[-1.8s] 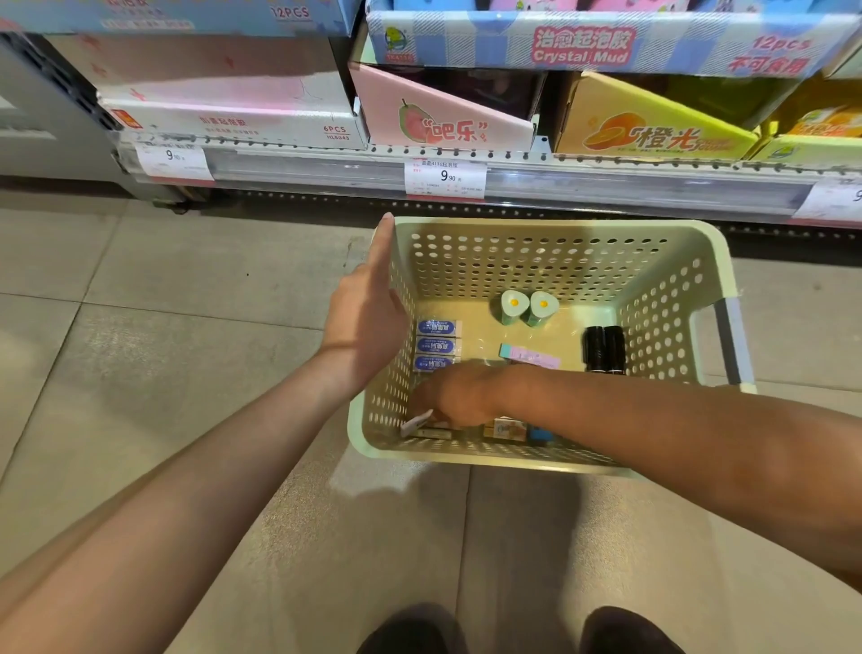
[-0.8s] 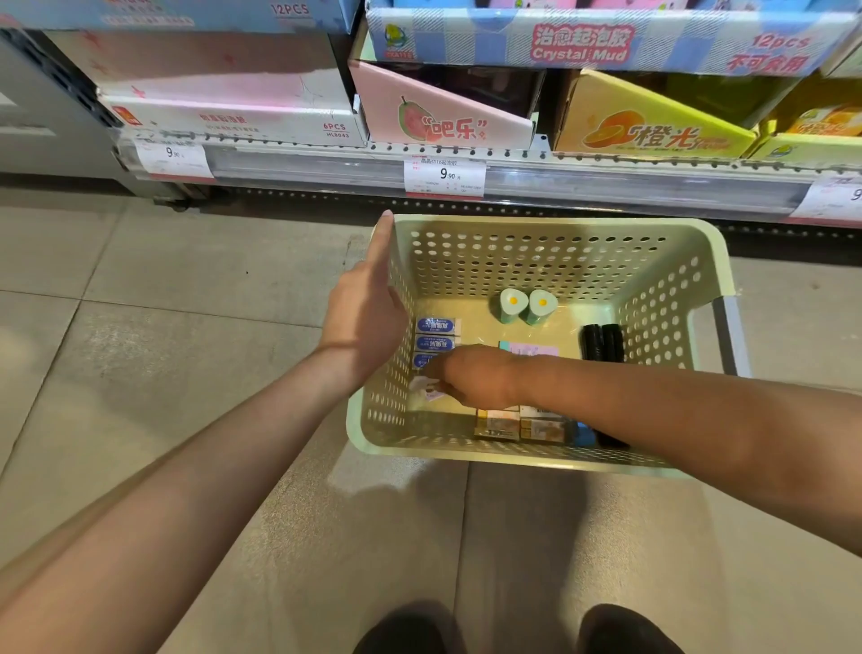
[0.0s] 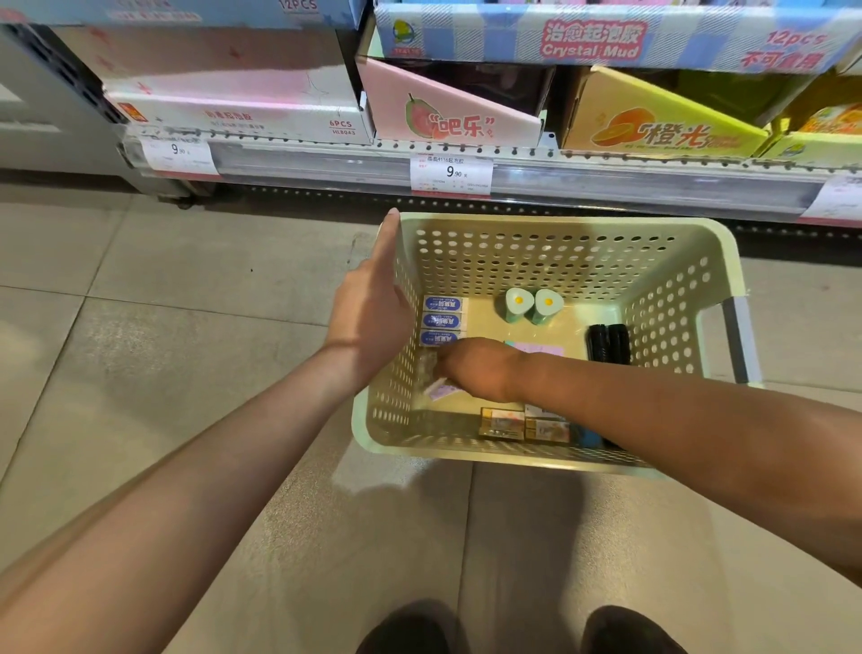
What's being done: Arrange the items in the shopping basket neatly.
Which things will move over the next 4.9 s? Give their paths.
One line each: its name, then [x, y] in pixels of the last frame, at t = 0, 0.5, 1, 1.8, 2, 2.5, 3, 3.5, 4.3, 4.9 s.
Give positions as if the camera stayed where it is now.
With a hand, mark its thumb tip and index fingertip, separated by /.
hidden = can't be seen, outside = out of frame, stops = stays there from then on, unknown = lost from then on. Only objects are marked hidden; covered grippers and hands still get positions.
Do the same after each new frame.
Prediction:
purple slim box with teal end: [443, 390] [443, 390] [443, 390] [443, 390] [443, 390] [443, 390] [472, 402] [460, 385] [439, 377] [440, 377]
right hand: [454, 372]/[434, 370] [447, 363]/[449, 350] [456, 357]/[446, 350] [463, 362]/[464, 356] [459, 358]/[458, 352] [460, 363]/[464, 359] [495, 390]/[480, 376] [473, 381]/[477, 370] [463, 375]/[455, 356] [509, 334]/[513, 337]

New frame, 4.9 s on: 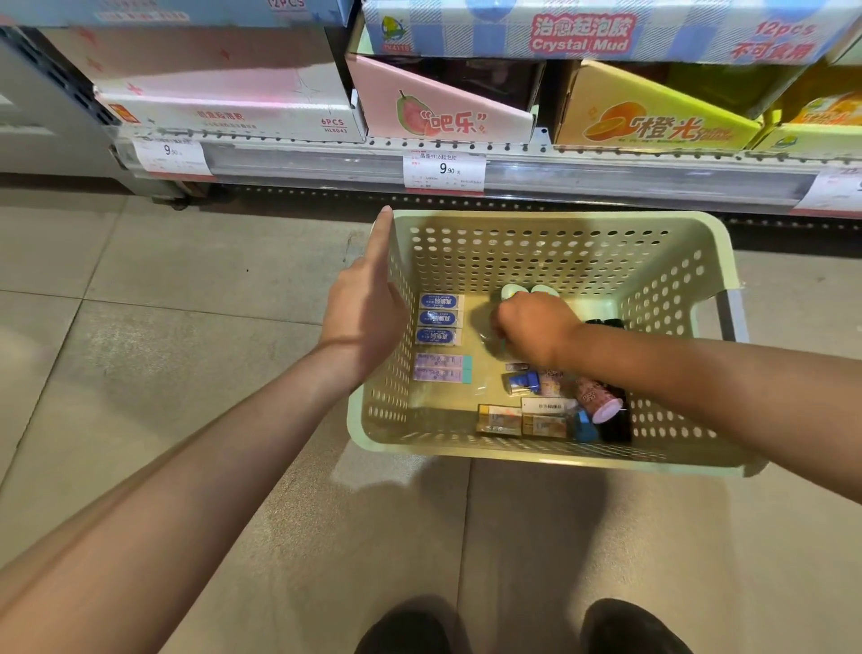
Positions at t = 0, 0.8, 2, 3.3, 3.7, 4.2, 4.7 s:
purple slim box with teal end: [526, 349] [507, 351] [438, 390] stops
right hand: [505, 330]/[508, 333] [533, 339]/[526, 341] [453, 381]/[453, 375] [456, 385]/[454, 367] [456, 384]/[455, 367] [454, 387]/[454, 375] [509, 359]/[491, 357]

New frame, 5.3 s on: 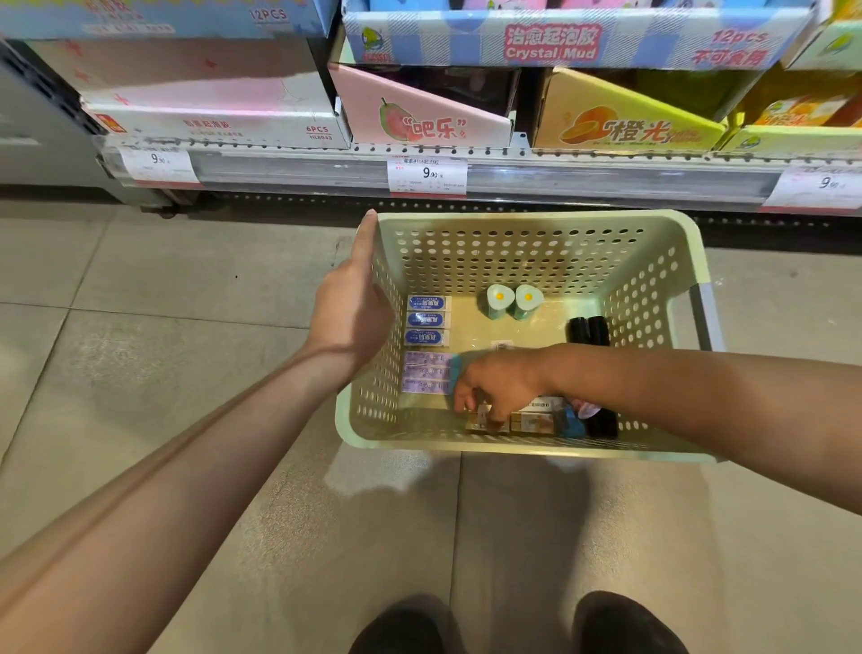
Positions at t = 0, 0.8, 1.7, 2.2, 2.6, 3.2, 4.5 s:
yellow wrapped eraser: [486, 423] [478, 423] [457, 412] [467, 411] stops
yellow wrapped eraser: [483, 410] hidden [489, 411] [484, 413] [484, 407] [478, 371] hidden
right hand: [492, 418]/[456, 407] [486, 415]/[465, 420] [461, 390]/[456, 387] [476, 402]/[467, 381] [489, 399]/[448, 364] [480, 386]/[496, 373] [458, 402]/[470, 373]

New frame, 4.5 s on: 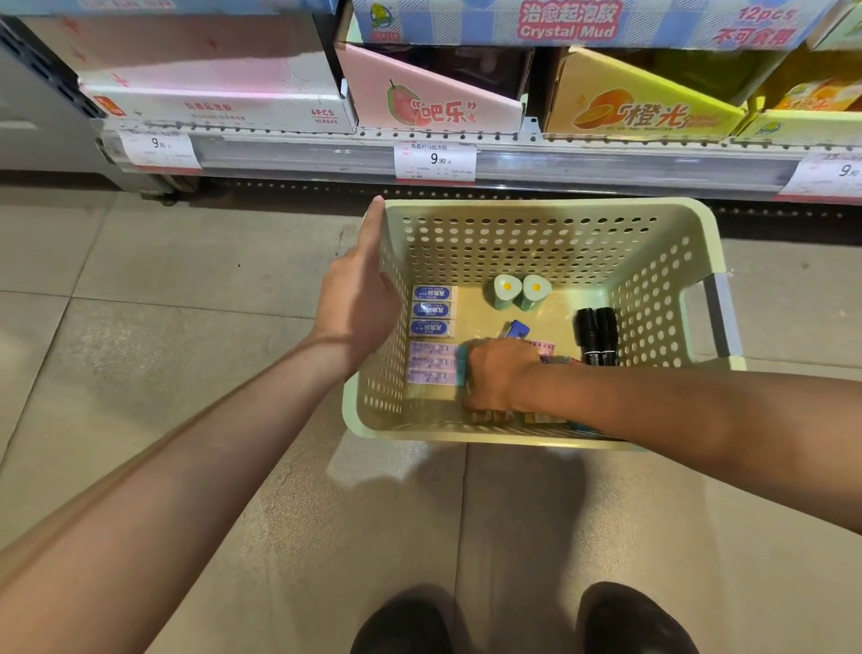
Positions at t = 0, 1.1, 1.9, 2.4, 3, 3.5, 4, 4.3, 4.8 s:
pink and white slim box: [543, 397] [543, 397] [528, 394] [525, 386] [498, 353] [508, 349] [432, 371] [420, 385] [424, 388]
right hand: [464, 393]/[475, 364] [499, 365]/[484, 370] [524, 376]/[519, 363] [522, 377]/[509, 354] [502, 337]/[491, 331] [488, 336]/[478, 344] [440, 376]/[435, 362] [425, 382]/[425, 366] [425, 379]/[429, 369]

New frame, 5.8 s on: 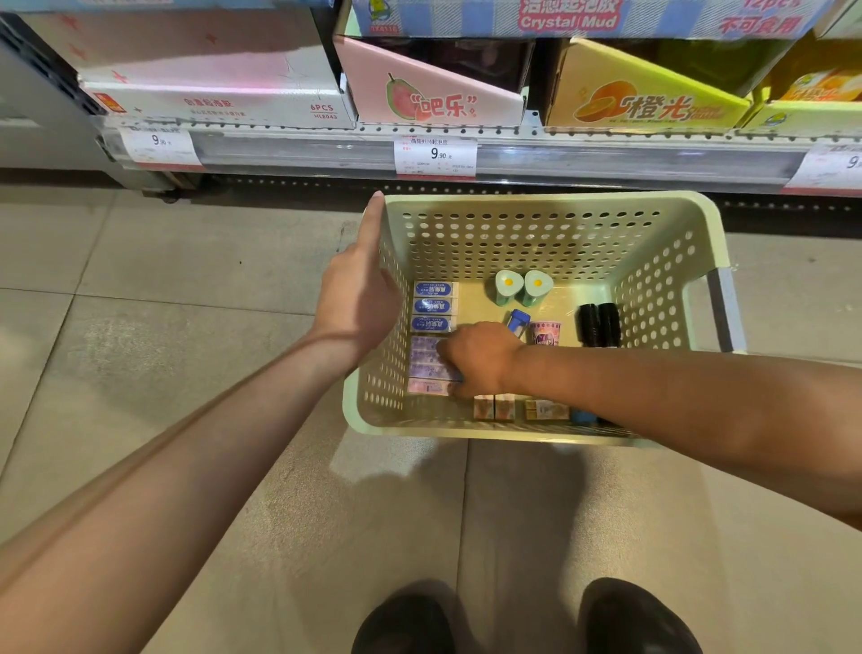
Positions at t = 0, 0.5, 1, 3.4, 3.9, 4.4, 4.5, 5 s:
yellow wrapped eraser: [547, 410] [547, 410] [547, 410] [529, 397] stops
right hand: [448, 384]/[449, 361] [448, 388]/[441, 359] [467, 389]/[468, 344] [539, 367]/[528, 359] unknown

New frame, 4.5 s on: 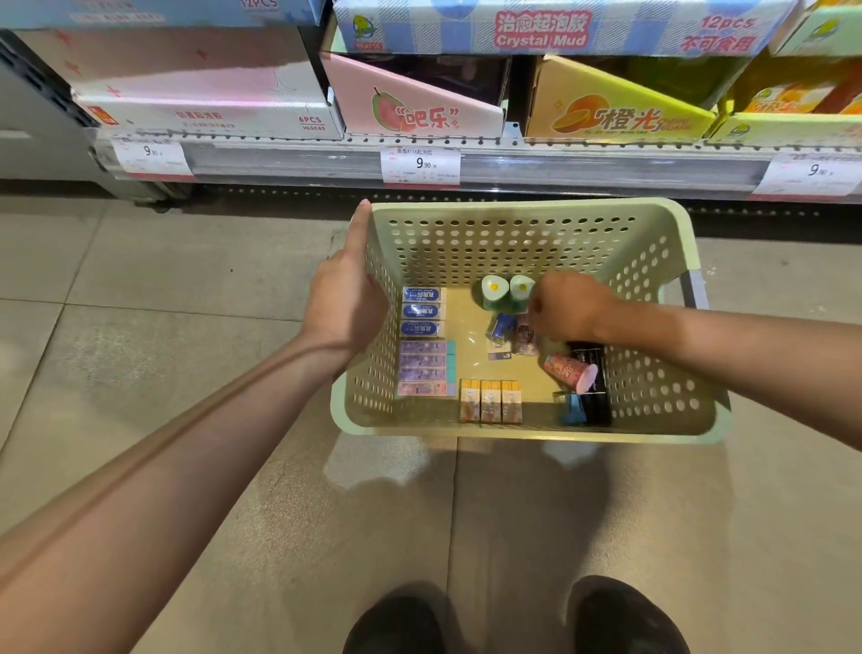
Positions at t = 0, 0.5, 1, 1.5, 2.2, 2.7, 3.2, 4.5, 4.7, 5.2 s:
pink cup-shaped container: [525, 337] [526, 343] [531, 354] [478, 340] stops
pink cup-shaped container: [570, 372] [570, 372] [570, 372] [570, 372] [570, 372] [578, 387] hidden [509, 346] stops
right hand: [532, 317]/[538, 322] [519, 322]/[546, 312] [509, 335]/[547, 327] [474, 358]/[460, 319] [511, 338]/[523, 324] [551, 369]/[555, 335] [543, 367]/[552, 334] [490, 363]/[498, 324] [513, 294]/[503, 294] [501, 324]/[473, 320]

